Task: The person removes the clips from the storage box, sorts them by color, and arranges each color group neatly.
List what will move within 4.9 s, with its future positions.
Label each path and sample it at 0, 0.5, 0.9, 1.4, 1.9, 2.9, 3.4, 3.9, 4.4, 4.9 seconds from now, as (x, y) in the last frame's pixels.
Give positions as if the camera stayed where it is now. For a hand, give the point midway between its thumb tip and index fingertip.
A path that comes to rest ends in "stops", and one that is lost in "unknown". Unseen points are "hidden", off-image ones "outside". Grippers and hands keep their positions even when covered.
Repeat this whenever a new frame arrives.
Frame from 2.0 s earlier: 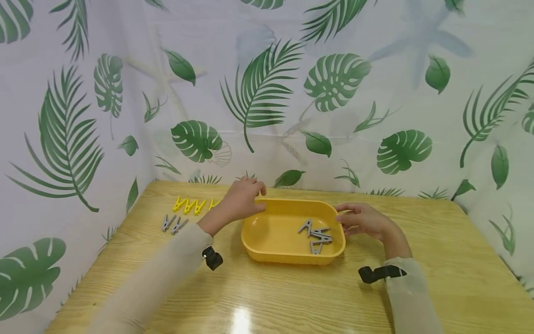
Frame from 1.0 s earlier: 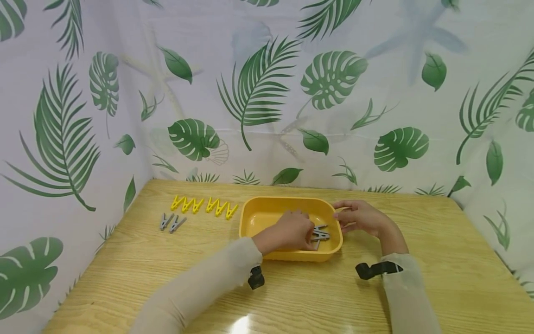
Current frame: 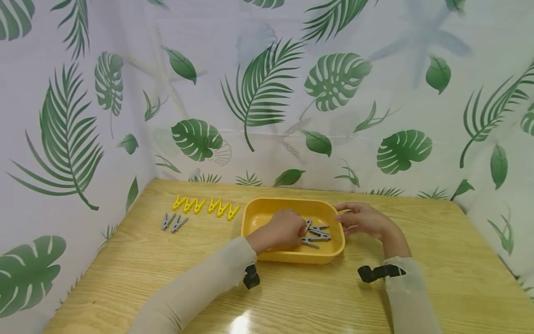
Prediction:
gray plastic clothespin: (310, 242) (306, 240) (297, 226) (263, 200) (219, 198) (194, 219) (192, 221) stops
left hand: (304, 233) (306, 233) (296, 223) (267, 201) (227, 200) (206, 218) (202, 221) stops

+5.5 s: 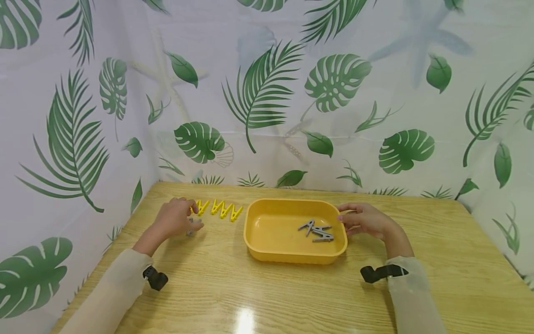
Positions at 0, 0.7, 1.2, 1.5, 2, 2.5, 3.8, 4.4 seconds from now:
left hand: (213, 215) (269, 199) (317, 213) (332, 226) (335, 232) (333, 235) (331, 238) (328, 232)

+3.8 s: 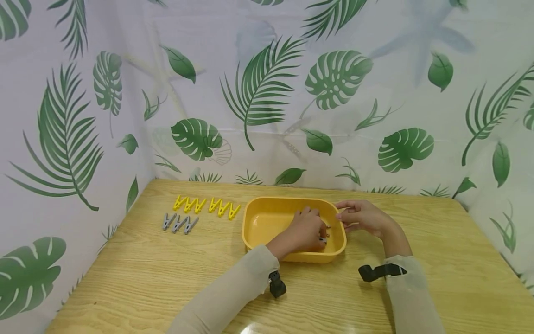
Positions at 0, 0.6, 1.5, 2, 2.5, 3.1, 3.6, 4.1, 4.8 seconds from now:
gray plastic clothespin: (322, 240) (323, 235) (319, 231) (304, 228) (275, 205) (229, 196) (209, 209) (202, 216) (202, 221)
left hand: (329, 236) (326, 231) (316, 227) (306, 220) (276, 200) (233, 192) (216, 204) (212, 210) (211, 217)

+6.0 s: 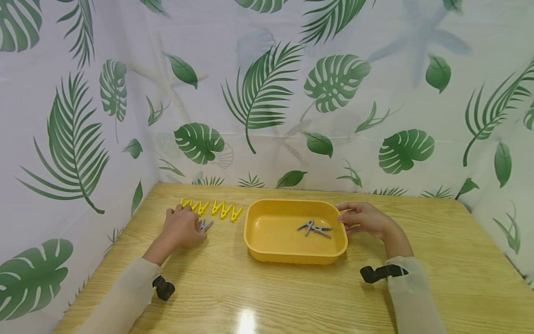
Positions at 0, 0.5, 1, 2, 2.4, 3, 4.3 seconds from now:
left hand: (211, 228) (215, 228) (220, 221) (290, 200) (317, 212) (324, 222) (320, 230)

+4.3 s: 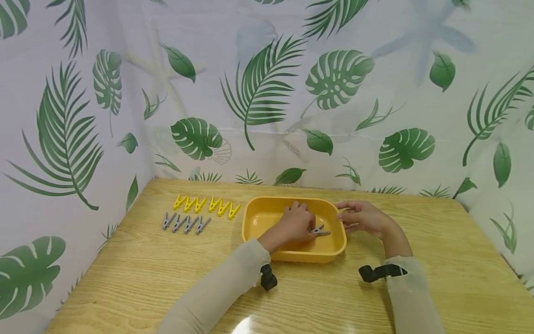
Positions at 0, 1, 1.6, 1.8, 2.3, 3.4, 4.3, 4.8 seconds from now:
gray plastic clothespin: (320, 231) (314, 219) (280, 195) (262, 191) (227, 201) (215, 220) (214, 226) (213, 226)
left hand: (318, 229) (312, 218) (282, 196) (265, 193) (234, 201) (224, 221) (223, 227) (221, 228)

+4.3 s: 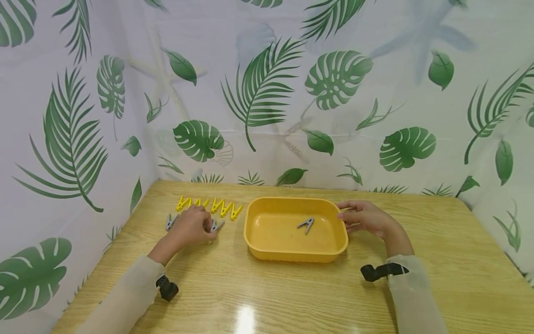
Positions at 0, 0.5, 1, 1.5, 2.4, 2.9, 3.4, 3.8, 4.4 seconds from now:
left hand: (225, 227) (223, 228) (224, 228) (225, 227) (235, 215) (262, 205) (304, 203) (319, 208) (319, 215)

